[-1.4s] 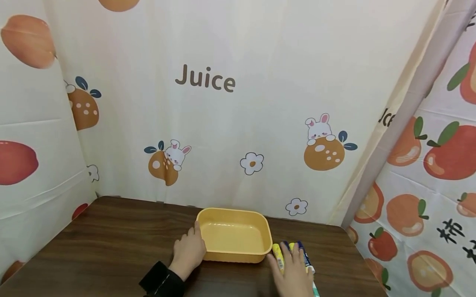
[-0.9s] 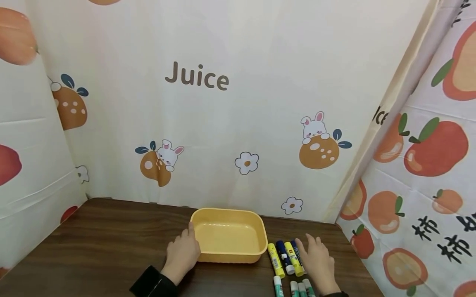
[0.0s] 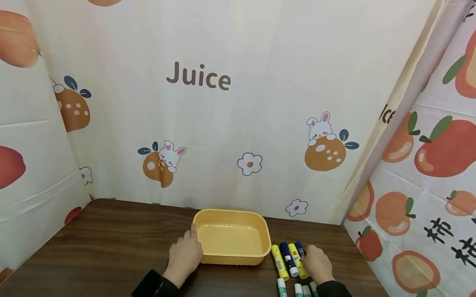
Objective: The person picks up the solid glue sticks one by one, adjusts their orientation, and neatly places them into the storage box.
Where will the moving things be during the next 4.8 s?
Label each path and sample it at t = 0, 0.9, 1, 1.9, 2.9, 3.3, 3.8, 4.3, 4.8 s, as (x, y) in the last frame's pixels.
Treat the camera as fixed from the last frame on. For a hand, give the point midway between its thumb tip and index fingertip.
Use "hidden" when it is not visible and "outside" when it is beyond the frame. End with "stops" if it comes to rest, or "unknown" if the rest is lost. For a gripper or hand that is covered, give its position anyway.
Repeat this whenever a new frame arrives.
dark blue glue stick: (301, 251) (295, 244) (291, 241) (258, 235) (250, 235) (250, 235) (255, 241) stops
right hand: (306, 262) (300, 253) (296, 251) (261, 241) (252, 241) (253, 241) (276, 229) (295, 248) (295, 264)

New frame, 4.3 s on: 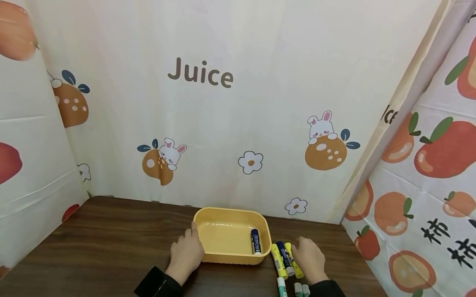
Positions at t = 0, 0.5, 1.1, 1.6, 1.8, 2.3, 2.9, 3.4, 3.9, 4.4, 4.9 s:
yellow glue stick: (294, 260) (294, 259) (294, 259) (289, 246) (282, 239) (263, 232) (251, 235) (244, 238) stops
right hand: (296, 248) (296, 264) (295, 263) (293, 249) (284, 243) (266, 235) (253, 237) (246, 240) (247, 242) stops

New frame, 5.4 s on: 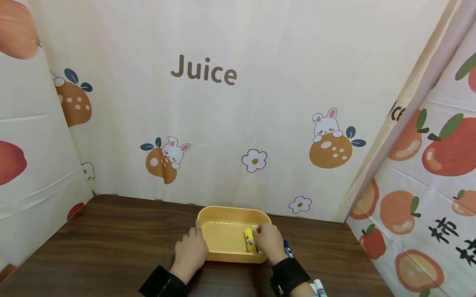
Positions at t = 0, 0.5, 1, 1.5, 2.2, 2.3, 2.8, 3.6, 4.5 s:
dark blue glue stick: (288, 250) (288, 250) (288, 250) (292, 258) (292, 258) (292, 258) (292, 254) (287, 238) (259, 234)
right hand: (255, 237) (273, 228) (289, 237) (291, 253) (292, 255) (292, 255) (293, 251) (284, 237) (257, 233)

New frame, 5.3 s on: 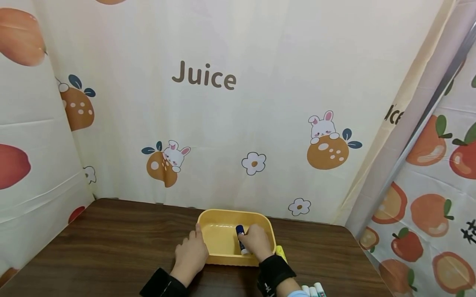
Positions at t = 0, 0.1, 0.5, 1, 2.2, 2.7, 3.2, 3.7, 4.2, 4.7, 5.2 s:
yellow glue stick: (281, 254) (281, 254) (281, 254) (281, 254) (281, 254) (281, 254) (286, 261) (285, 260) (290, 248) (284, 237) (271, 231)
right hand: (243, 242) (242, 243) (241, 245) (241, 245) (272, 237) (287, 245) (289, 259) (284, 259) (287, 247) (282, 235) (268, 229)

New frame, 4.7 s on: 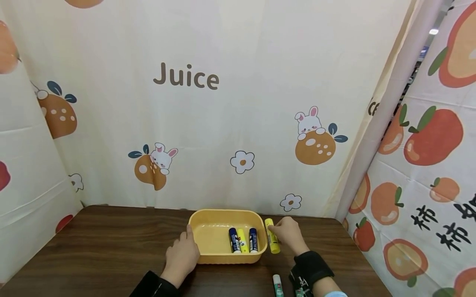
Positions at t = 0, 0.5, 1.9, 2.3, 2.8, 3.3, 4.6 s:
yellow glue stick: (272, 236) (260, 230) (231, 238) (230, 240) stops
right hand: (273, 233) (259, 227) (232, 237) (232, 238) (233, 242) (239, 239) (272, 229)

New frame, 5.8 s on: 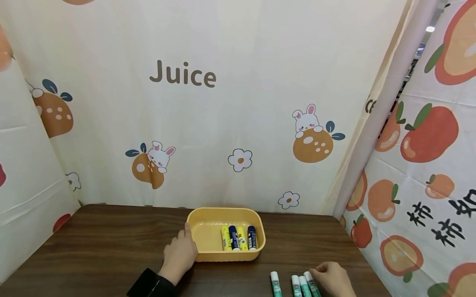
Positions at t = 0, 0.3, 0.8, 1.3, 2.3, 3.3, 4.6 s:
green and white glue stick: (312, 285) (313, 285) (311, 286) (310, 272) (250, 234) (215, 243) (215, 241)
right hand: (313, 277) (314, 285) (313, 288) (309, 270) (249, 232) (219, 244) (274, 239)

